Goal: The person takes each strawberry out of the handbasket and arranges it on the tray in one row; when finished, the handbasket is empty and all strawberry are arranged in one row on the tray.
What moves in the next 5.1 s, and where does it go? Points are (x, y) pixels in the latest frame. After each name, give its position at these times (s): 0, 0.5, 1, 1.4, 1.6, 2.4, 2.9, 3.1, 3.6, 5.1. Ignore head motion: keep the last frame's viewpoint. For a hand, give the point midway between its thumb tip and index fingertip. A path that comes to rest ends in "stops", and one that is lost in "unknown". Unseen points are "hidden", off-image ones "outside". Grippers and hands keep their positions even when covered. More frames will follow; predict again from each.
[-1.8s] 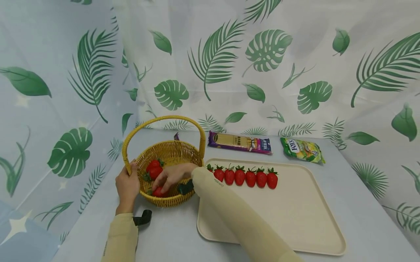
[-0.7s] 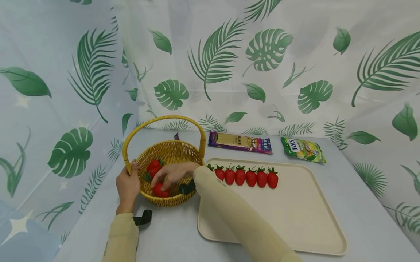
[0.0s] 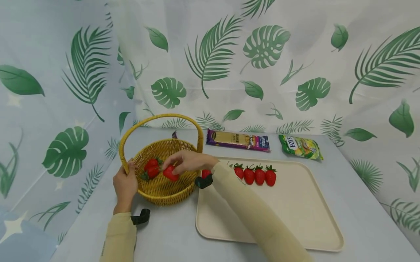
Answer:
red strawberry: (171, 173) (184, 168) (206, 167) (228, 168) (244, 167) (273, 163) (288, 168) (286, 170) (283, 177) (281, 177)
right hand: (175, 172) (189, 165) (212, 164) (233, 165) (249, 162) (278, 157) (294, 162) (293, 165) (288, 171) (293, 165)

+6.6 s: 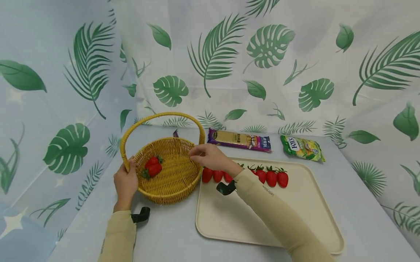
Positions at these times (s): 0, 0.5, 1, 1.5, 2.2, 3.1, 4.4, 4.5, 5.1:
red strawberry: (154, 170) (154, 170) (154, 170) (154, 170) (153, 171) (149, 187) (156, 179) (158, 175) (178, 173)
right hand: (198, 157) (179, 160) (168, 154) (164, 159) (164, 164) (156, 183) (160, 177) (162, 174) (182, 170)

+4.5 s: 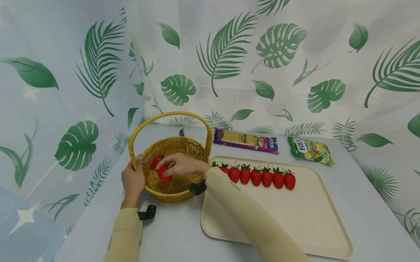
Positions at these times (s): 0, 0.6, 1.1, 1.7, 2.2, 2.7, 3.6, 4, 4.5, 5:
red strawberry: (165, 174) (184, 172) (222, 173) (256, 175) (280, 172) (299, 171) (303, 181) stops
right hand: (168, 173) (189, 169) (224, 169) (261, 169) (288, 166) (306, 166) (309, 175) (307, 176) (311, 175) (305, 164)

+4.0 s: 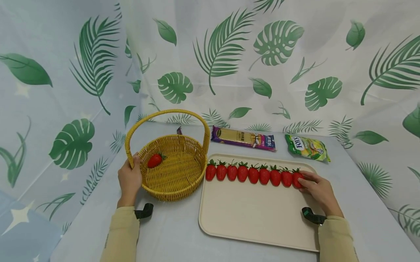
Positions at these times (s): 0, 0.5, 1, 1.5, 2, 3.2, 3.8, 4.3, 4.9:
right hand: (304, 174) (307, 173) (302, 162) (255, 156) (218, 158) (169, 154) (167, 149) (168, 152) (165, 159)

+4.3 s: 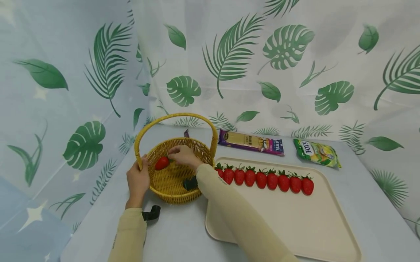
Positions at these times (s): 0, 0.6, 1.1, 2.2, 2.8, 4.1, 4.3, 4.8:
red strawberry: (162, 163) (160, 165) (157, 178) (162, 179) (179, 169) (231, 170) (243, 170) (272, 172)
right hand: (176, 154) (173, 161) (167, 172) (166, 177) (181, 166) (238, 164) (249, 165) (278, 166)

